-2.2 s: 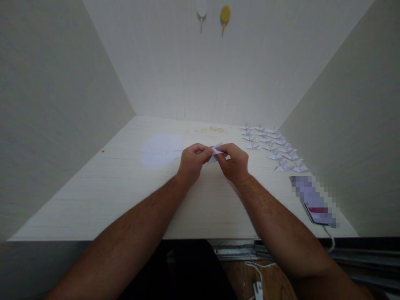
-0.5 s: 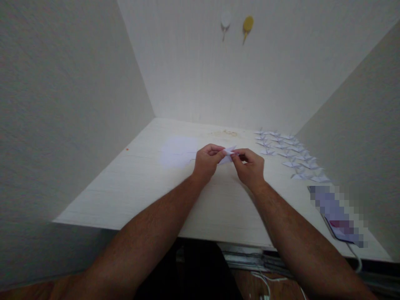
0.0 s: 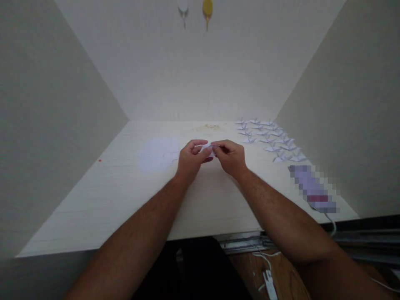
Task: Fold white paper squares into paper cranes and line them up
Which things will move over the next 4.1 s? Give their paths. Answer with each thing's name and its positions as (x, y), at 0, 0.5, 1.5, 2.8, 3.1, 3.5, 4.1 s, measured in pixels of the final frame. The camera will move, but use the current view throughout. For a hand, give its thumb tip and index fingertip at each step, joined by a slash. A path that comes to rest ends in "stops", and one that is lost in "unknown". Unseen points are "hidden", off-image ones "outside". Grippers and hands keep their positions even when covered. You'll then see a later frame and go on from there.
right hand: (214, 147)/(211, 146) (218, 147)/(211, 145) (214, 144)/(218, 143) (209, 152)/(211, 151) (208, 152)/(212, 148) (207, 153)/(210, 154) (208, 153)/(211, 155)

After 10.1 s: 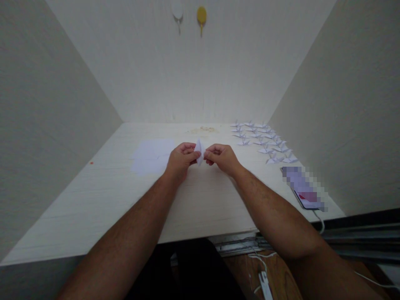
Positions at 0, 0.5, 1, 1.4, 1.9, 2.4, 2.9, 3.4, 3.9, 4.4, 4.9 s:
left hand: (202, 154)/(195, 148) (202, 151)/(197, 150) (204, 152)/(200, 153) (204, 152)/(202, 150) (205, 155)/(202, 150) (202, 156)/(203, 151) (208, 156)/(205, 154) (205, 151)/(204, 154) (205, 150)/(202, 154) (203, 151)/(200, 151) (202, 151)/(199, 152)

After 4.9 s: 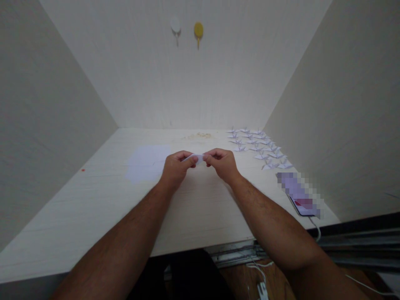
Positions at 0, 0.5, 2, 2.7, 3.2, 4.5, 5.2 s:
right hand: (202, 156)/(204, 158) (204, 156)/(206, 161) (203, 158)/(202, 155) (200, 160)/(202, 157) (203, 159)/(200, 158) (202, 160)/(197, 162) (204, 161)/(196, 161)

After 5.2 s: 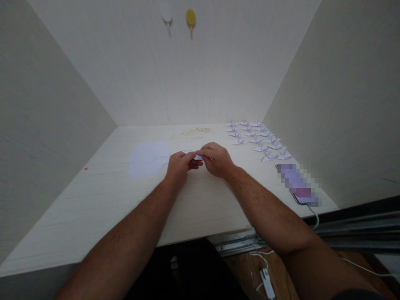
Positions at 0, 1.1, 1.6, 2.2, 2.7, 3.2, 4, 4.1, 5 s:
right hand: (203, 155)/(195, 156) (198, 155)/(201, 155) (199, 157)/(201, 155) (199, 156)/(202, 158) (198, 156)/(203, 159) (198, 158)/(202, 160) (197, 160)/(200, 162) (197, 161)/(201, 162) (200, 154)/(199, 154)

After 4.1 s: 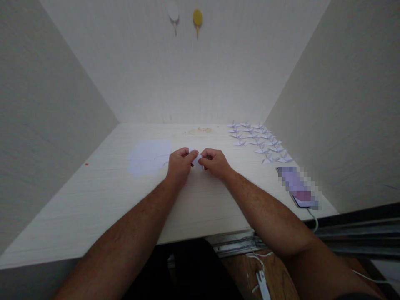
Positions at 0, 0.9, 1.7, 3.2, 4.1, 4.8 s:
right hand: (198, 160)/(202, 162) (201, 154)/(200, 154) (202, 156)/(202, 157) (203, 151)/(201, 150) (202, 152)/(202, 153) (201, 153)/(202, 154)

